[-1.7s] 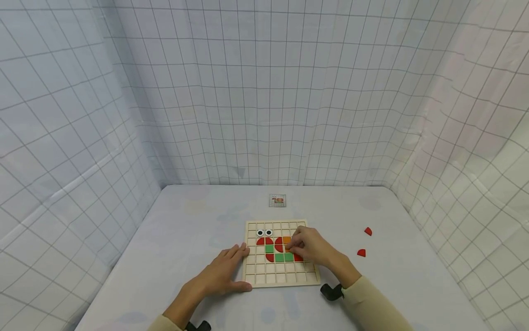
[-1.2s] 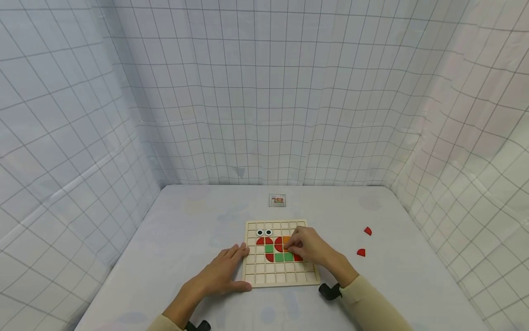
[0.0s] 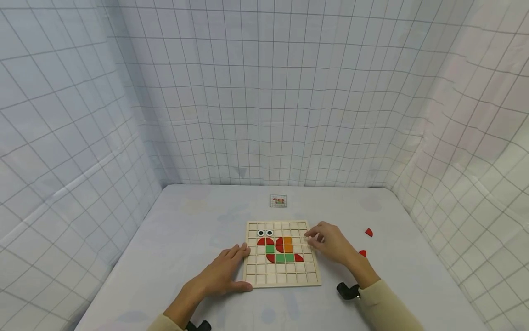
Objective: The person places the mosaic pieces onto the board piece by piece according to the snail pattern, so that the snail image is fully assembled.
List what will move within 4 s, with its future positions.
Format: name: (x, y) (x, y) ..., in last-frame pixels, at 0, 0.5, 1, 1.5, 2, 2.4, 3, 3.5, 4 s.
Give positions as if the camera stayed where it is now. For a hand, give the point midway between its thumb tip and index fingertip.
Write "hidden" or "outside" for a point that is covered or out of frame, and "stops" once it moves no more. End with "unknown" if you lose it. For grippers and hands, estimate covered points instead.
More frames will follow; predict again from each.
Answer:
red quarter-circle mosaic tile: (369, 233) (369, 233) (369, 233) (369, 233) (369, 232) (368, 231) (364, 229) (352, 227) (336, 226)
right hand: (299, 240) (319, 233) (340, 230) (355, 231) (357, 233) (356, 233) (352, 232) (339, 230) (324, 230)

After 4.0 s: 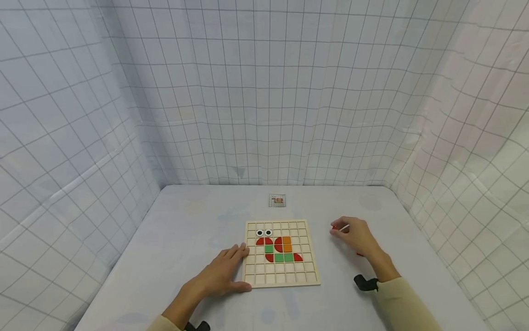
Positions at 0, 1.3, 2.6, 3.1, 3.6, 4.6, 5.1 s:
red quarter-circle mosaic tile: (335, 225) (295, 236) stops
red quarter-circle mosaic tile: (361, 253) (361, 253) (361, 253) (361, 253) (362, 252) (363, 251) (350, 248)
right hand: (322, 230) (285, 236) (286, 240) (293, 241) (328, 245) (347, 252) (337, 251)

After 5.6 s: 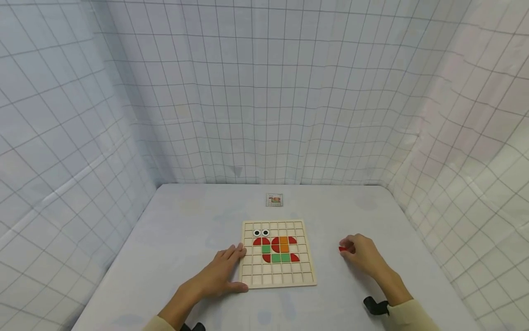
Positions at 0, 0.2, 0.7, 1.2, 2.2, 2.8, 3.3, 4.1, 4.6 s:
red quarter-circle mosaic tile: (342, 248) (340, 249) (338, 248) (333, 248) (314, 246) (298, 245) (297, 247) (293, 248) (292, 249)
right hand: (331, 251) (330, 252) (327, 253) (322, 252) (302, 248) (288, 250) stops

